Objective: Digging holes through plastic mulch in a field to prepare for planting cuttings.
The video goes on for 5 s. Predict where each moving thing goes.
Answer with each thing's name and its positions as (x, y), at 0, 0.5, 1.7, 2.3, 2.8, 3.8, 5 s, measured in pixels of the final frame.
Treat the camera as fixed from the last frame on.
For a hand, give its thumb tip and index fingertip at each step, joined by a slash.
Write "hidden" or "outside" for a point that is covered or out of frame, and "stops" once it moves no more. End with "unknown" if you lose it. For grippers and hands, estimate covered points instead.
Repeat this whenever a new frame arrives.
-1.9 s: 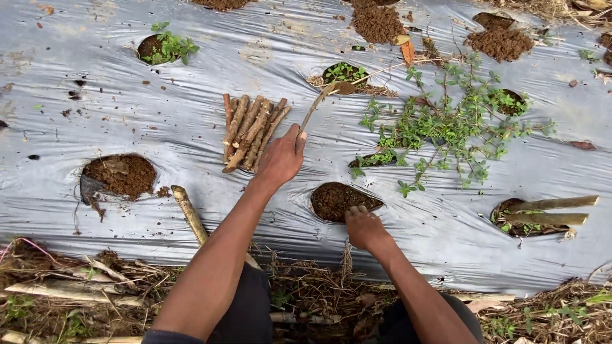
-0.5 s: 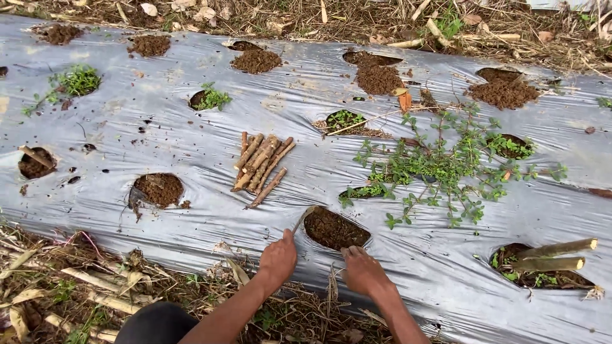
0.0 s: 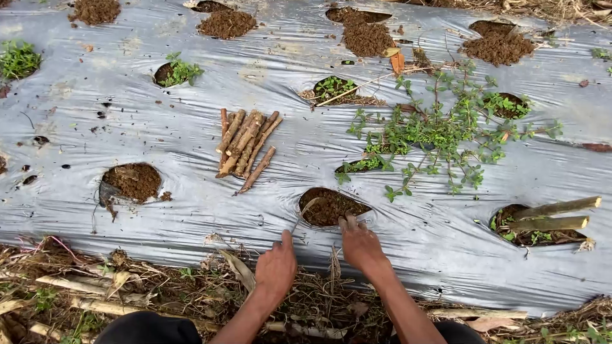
curved sickle with wooden handle: (292, 231) (300, 241) (298, 242) (293, 237) (303, 244) (294, 231) (302, 239)
left hand: (289, 251)/(285, 235) (284, 270)/(287, 261) (299, 253)/(295, 268) (291, 267)/(290, 262) (298, 266)/(298, 264) (290, 254)/(287, 243) (304, 263)/(300, 249)
right hand: (361, 246)/(340, 220) (346, 246)/(343, 243) (358, 250)/(343, 235) (348, 245)/(346, 243) (350, 244)/(347, 244) (347, 244)/(346, 244) (348, 241)/(345, 239)

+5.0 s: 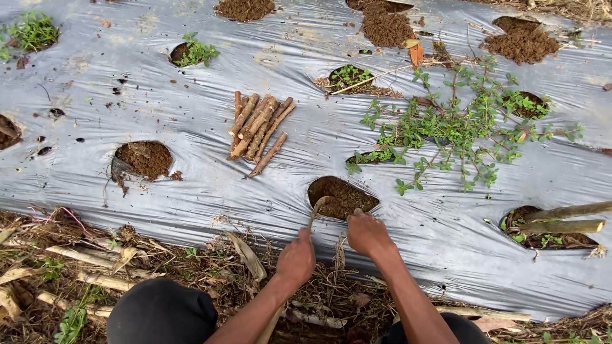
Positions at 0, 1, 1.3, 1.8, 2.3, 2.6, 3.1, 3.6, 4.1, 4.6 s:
curved sickle with wooden handle: (309, 228) (320, 218) (305, 236) (302, 231) (303, 226) (297, 217) (300, 224) (304, 231) (310, 221) (313, 225)
left hand: (310, 252)/(306, 238) (318, 242)/(314, 219) (303, 252)/(300, 242) (307, 245)/(298, 257) (292, 245)/(293, 237) (290, 240)/(291, 234) (296, 236)/(300, 260) (297, 255)/(297, 244) (311, 243)/(308, 233) (319, 240)/(317, 235)
right hand: (355, 233)/(352, 231) (365, 238)/(353, 234) (367, 238)/(355, 240) (367, 236)/(354, 234) (354, 235)/(352, 230) (353, 235)/(351, 233) (361, 235)/(349, 229) stops

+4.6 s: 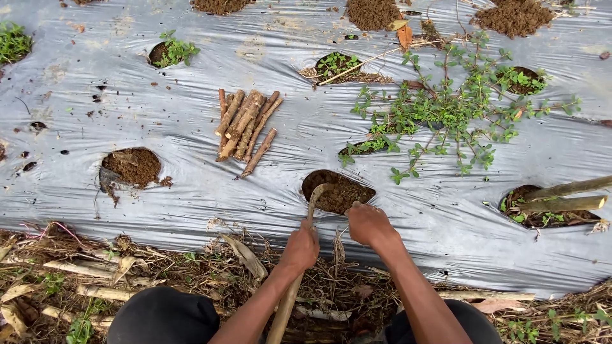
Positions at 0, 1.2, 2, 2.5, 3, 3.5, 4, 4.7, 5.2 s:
curved sickle with wooden handle: (309, 221) (320, 218) (305, 228) (302, 227) (297, 225) (281, 189) (253, 167) (176, 155) (214, 156)
short brown stem cutting: (259, 153) (259, 153) (259, 153) (259, 153) (259, 153) (259, 153) (259, 153) (254, 152) (324, 167)
left hand: (316, 236)/(313, 230) (322, 240)/(318, 229) (305, 258)/(305, 249) (309, 250)/(298, 259) (296, 253)/(298, 247) (294, 204)/(287, 202) (268, 172)/(262, 174) (187, 150)/(180, 152) (225, 157)/(216, 150)
right hand: (356, 228)/(354, 229) (361, 226)/(359, 226) (357, 225)/(357, 222) (365, 225)/(359, 225) (353, 219)/(354, 216) (304, 207)/(320, 188) (291, 207)/(318, 201) (265, 166)/(261, 153) (322, 172)/(333, 162)

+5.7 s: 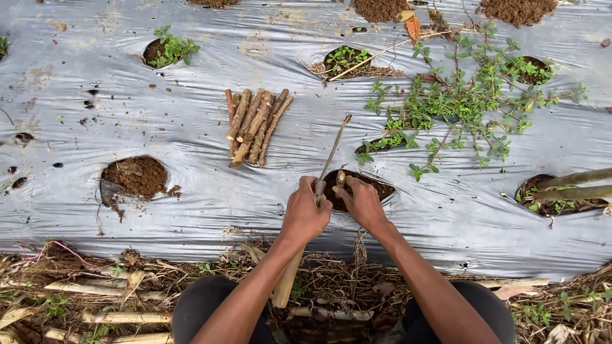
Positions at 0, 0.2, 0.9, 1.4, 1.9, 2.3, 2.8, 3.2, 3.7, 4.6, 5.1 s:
curved sickle with wooden handle: (320, 185) (333, 180) (343, 179) (332, 170) (339, 235) (335, 261) (325, 256) (344, 248) (349, 250) (357, 241) (336, 248)
left hand: (324, 202)/(319, 183) (332, 200)/(331, 178) (344, 195)/(337, 185) (340, 184)/(333, 177) (337, 239)/(340, 259) (341, 262)/(334, 284) (327, 254)/(327, 281) (350, 256)/(339, 249) (357, 255)/(346, 255) (363, 247)/(360, 255) (345, 250)/(338, 255)
right hand: (335, 191)/(344, 182) (335, 193)/(342, 183) (339, 197)/(343, 192) (361, 198)/(360, 189) (389, 224)/(385, 221) (386, 228)/(383, 211) (363, 225)/(367, 232) (408, 213)/(392, 201) (405, 219)/(395, 204) (411, 214)/(394, 189) (411, 214)/(397, 195)

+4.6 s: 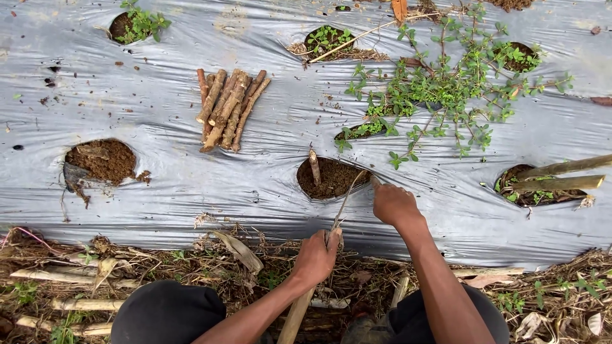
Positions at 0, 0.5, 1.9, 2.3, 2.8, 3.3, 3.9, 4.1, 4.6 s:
curved sickle with wooden handle: (332, 229) (310, 236) (314, 208) (313, 198) (310, 212) (311, 197) (317, 218) (326, 220) (334, 219)
left hand: (337, 235)/(334, 243) (318, 238)/(313, 243) (322, 214)/(312, 218) (321, 204)/(307, 202) (318, 222)/(309, 227) (323, 202)/(307, 201) (327, 222)/(317, 221) (340, 226)/(330, 227) (337, 230)/(325, 219)
right hand: (387, 202)/(372, 177) (387, 203)/(374, 183) (370, 192)/(365, 174) (369, 194)/(365, 173) (366, 194)/(364, 173) (371, 195)/(366, 170) (369, 197)/(371, 190) (373, 192)/(374, 182) (385, 194)/(386, 198)

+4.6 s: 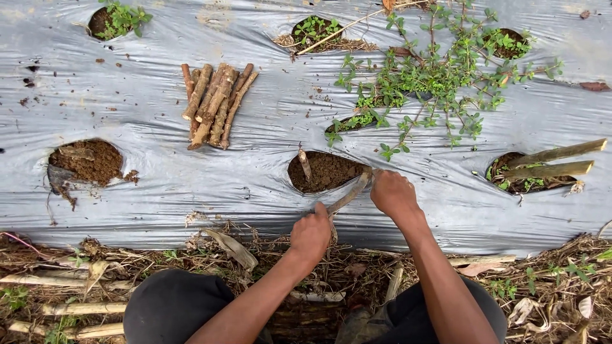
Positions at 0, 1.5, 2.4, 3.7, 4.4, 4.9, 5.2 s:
curved sickle with wooden handle: (326, 212) (290, 234) (283, 232) (265, 227) (264, 203) (274, 215) (272, 205)
short brown stem cutting: (305, 164) (305, 164) (305, 164) (305, 164) (312, 165) (329, 168) (325, 174)
left hand: (329, 223)/(317, 212) (300, 235)/(297, 248) (289, 234)/(282, 234) (274, 233)/(268, 230) (272, 216)/(267, 204) (276, 222)/(274, 228) (276, 208)/(274, 216)
right hand: (378, 186)/(379, 189) (380, 205)/(354, 190) (361, 198)/(352, 182) (335, 187)/(339, 163) (302, 174)/(315, 155) (324, 181)/(337, 157) (327, 184)/(333, 170)

